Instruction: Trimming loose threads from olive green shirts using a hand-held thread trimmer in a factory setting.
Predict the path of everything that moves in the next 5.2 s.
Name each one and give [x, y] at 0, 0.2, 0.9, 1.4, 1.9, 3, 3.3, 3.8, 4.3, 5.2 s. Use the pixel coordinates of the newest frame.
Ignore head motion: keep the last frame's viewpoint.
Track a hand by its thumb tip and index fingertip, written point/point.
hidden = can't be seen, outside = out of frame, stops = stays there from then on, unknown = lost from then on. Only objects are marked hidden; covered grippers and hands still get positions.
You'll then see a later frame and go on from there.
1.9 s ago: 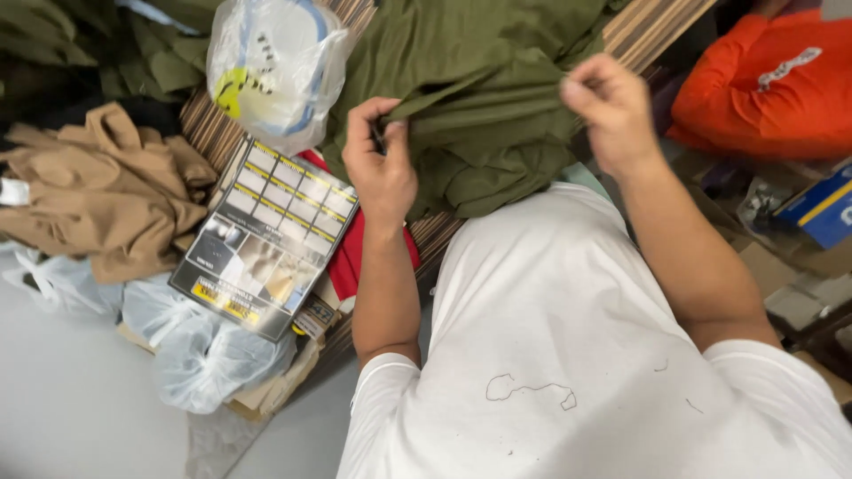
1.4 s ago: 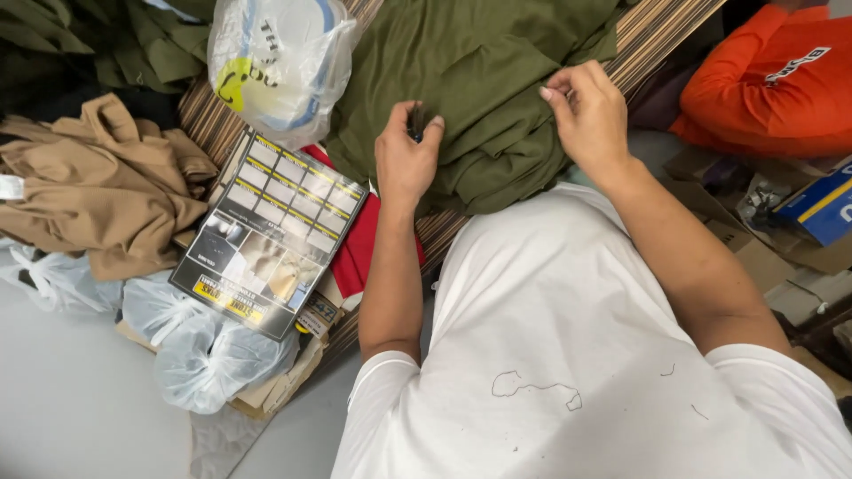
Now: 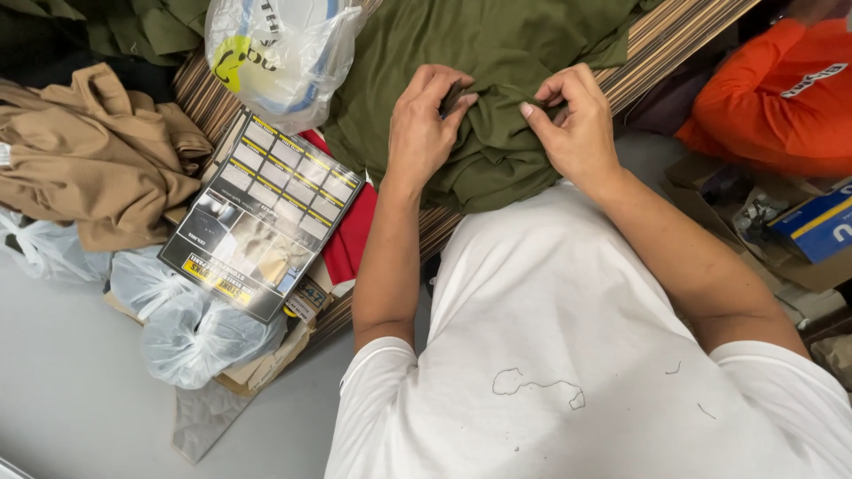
olive green shirt: [479, 87] [483, 85] [489, 91] [503, 64] [499, 59] [495, 63] [496, 64] [495, 68] [499, 66] [500, 73]
hand-held thread trimmer: [449, 101] [453, 109] [413, 143] [543, 132] [544, 115] [537, 117] [537, 118] [538, 121] [541, 129] [531, 144]
left hand: [472, 97]/[470, 78] [466, 97]/[469, 93] [428, 123]/[420, 110] [558, 136]/[534, 92] [555, 126]/[526, 85] [549, 126]/[522, 88] [551, 126]/[523, 87] [548, 127]/[526, 90] [550, 127]/[531, 89] [546, 136]/[526, 104]
right hand: [526, 104]/[540, 100] [540, 98]/[556, 103] [541, 82]/[550, 66] [570, 81]/[552, 67] [572, 80]/[547, 68] [564, 89]/[542, 77] [558, 97]/[544, 83] [540, 109]/[533, 102] [541, 105]/[534, 103] [539, 117]/[536, 115]

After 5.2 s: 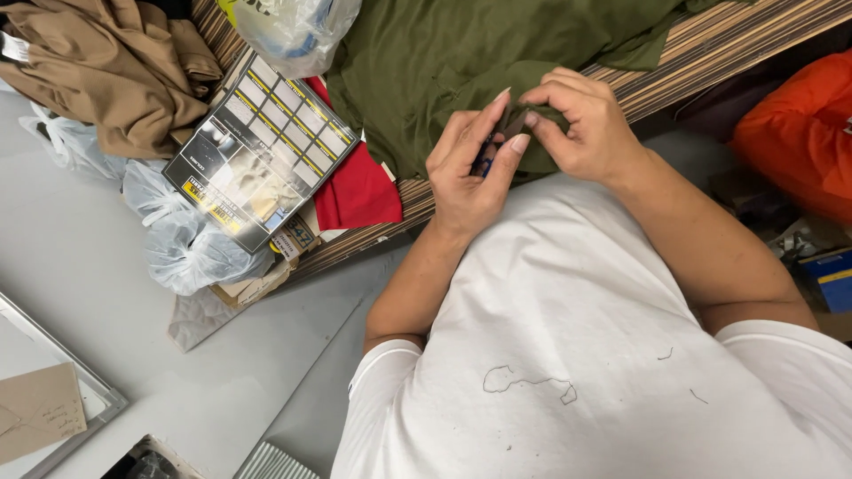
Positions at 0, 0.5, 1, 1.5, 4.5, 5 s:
olive green shirt: [486, 56] [489, 54] [489, 53] [481, 60] [447, 92] [447, 92]
hand-held thread trimmer: [495, 142] [445, 138] [455, 135] [480, 121] hidden [370, 71]
left hand: [515, 137]/[496, 99] [460, 117]/[465, 104] [475, 117]/[476, 126] [501, 108]/[508, 119] unknown
right hand: [526, 110]/[524, 107] [538, 111]/[523, 96] [540, 107]/[526, 92] [544, 133]/[528, 120] [752, 123]/[741, 155] [648, 166]/[647, 152]

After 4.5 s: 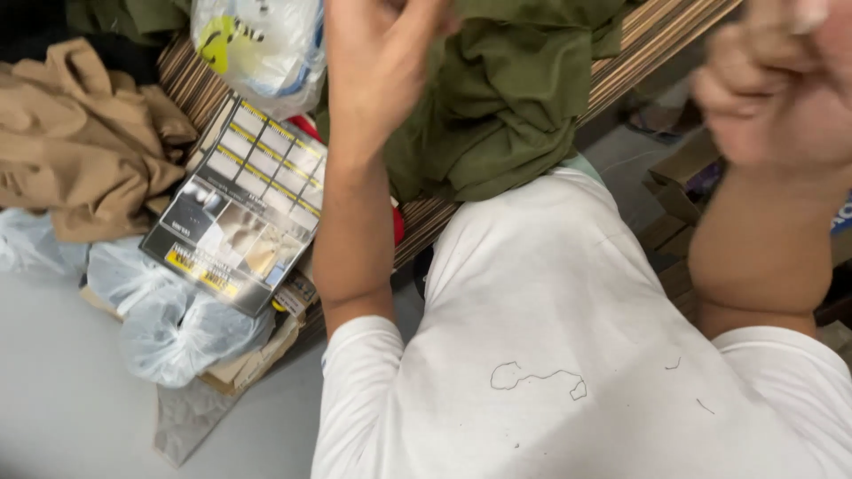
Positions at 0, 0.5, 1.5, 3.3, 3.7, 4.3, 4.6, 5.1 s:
olive green shirt: [486, 87] [486, 87] [501, 7] outside outside outside outside outside
hand-held thread trimmer: hidden [388, 85] [480, 77] [473, 88] [477, 80] [551, 82] [562, 134] [519, 81]
right hand: [799, 21]/[784, 60] [644, 137]/[638, 126] outside unknown

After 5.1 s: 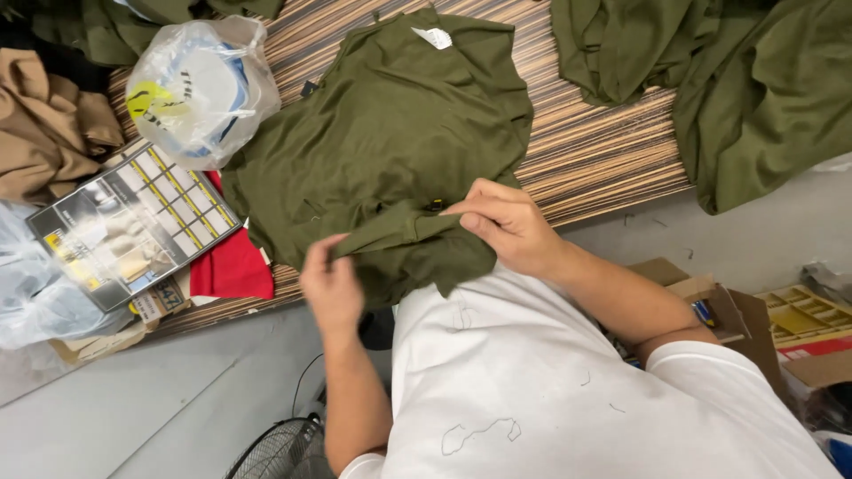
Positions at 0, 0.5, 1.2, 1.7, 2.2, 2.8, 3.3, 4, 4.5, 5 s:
olive green shirt: [386, 153] [385, 154] [389, 149] [383, 149] [383, 149] [360, 173] [338, 181] [342, 174] [328, 175] [323, 185]
hand-held thread trimmer: [311, 258] [319, 208] [377, 187] [385, 188] [381, 187] [321, 213] [298, 215] [261, 218] [310, 216] [338, 229]
left hand: [341, 262]/[344, 241] [335, 212]/[305, 186] [382, 183]/[369, 178] [389, 187]/[377, 181] [384, 182]/[377, 181] [337, 204]/[339, 199] [306, 210]/[285, 236] [272, 196]/[255, 175] [328, 207]/[320, 223] [347, 248]/[331, 207]
right hand: [462, 219]/[445, 222] [425, 204]/[422, 194] unknown

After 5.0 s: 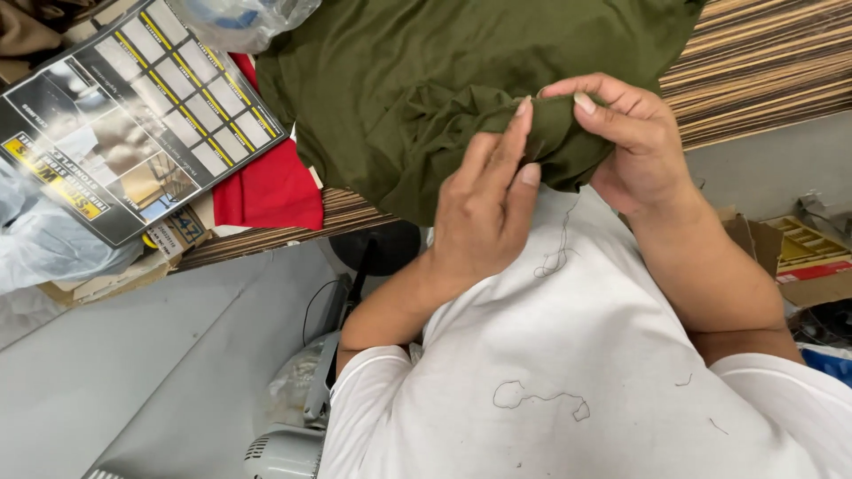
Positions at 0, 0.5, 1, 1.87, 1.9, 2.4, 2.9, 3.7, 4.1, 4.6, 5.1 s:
olive green shirt: [466, 73] [477, 81] stops
hand-held thread trimmer: [510, 139] [548, 160] [547, 157] [545, 155] [545, 155] [535, 159] [514, 169] [510, 172] [520, 142] [527, 153] [518, 140]
left hand: [531, 167]/[520, 106] [551, 177]/[533, 124] [551, 175]/[530, 123] [549, 174]/[531, 123] [548, 174]/[530, 123] [551, 168]/[528, 123] [538, 176]/[521, 129] [538, 158]/[541, 136] [551, 125]/[547, 125] [561, 143]/[547, 152] [547, 134]/[532, 144]
right hand: [576, 102]/[552, 91] [570, 132]/[563, 110] [566, 137]/[560, 113] [561, 143]/[559, 117] [560, 143]/[559, 117] [550, 146]/[549, 131] [547, 149]/[546, 137] [556, 147]/[557, 126] [554, 148]/[555, 127] [564, 151]/[569, 152] [583, 132]/[580, 135]

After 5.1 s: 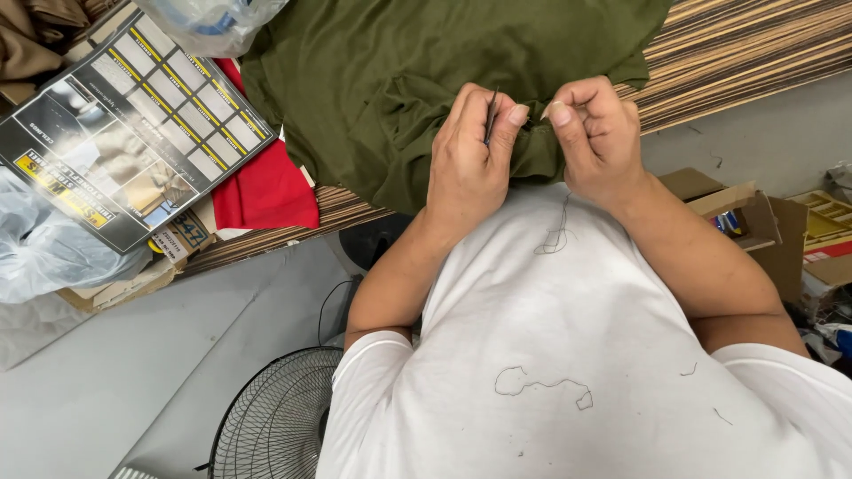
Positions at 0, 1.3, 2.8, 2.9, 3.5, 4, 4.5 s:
olive green shirt: [450, 64] [451, 62] [454, 29] [455, 32] [451, 30] [450, 62] [452, 40]
hand-held thread trimmer: [490, 120] [507, 133] [463, 127] [456, 130] [441, 151] [439, 102] [437, 48]
left hand: [517, 110]/[506, 122] [550, 140]/[540, 113] [491, 112]/[500, 128] [476, 106]/[490, 120] [457, 125]/[469, 142] [467, 183]/[463, 177] [455, 70]/[450, 78]
right hand: [559, 107]/[558, 112] [567, 108]/[566, 109] [504, 109]/[501, 101] [499, 115]/[498, 106] [502, 103]/[495, 109] [539, 161]/[517, 120] [501, 60]/[533, 28]

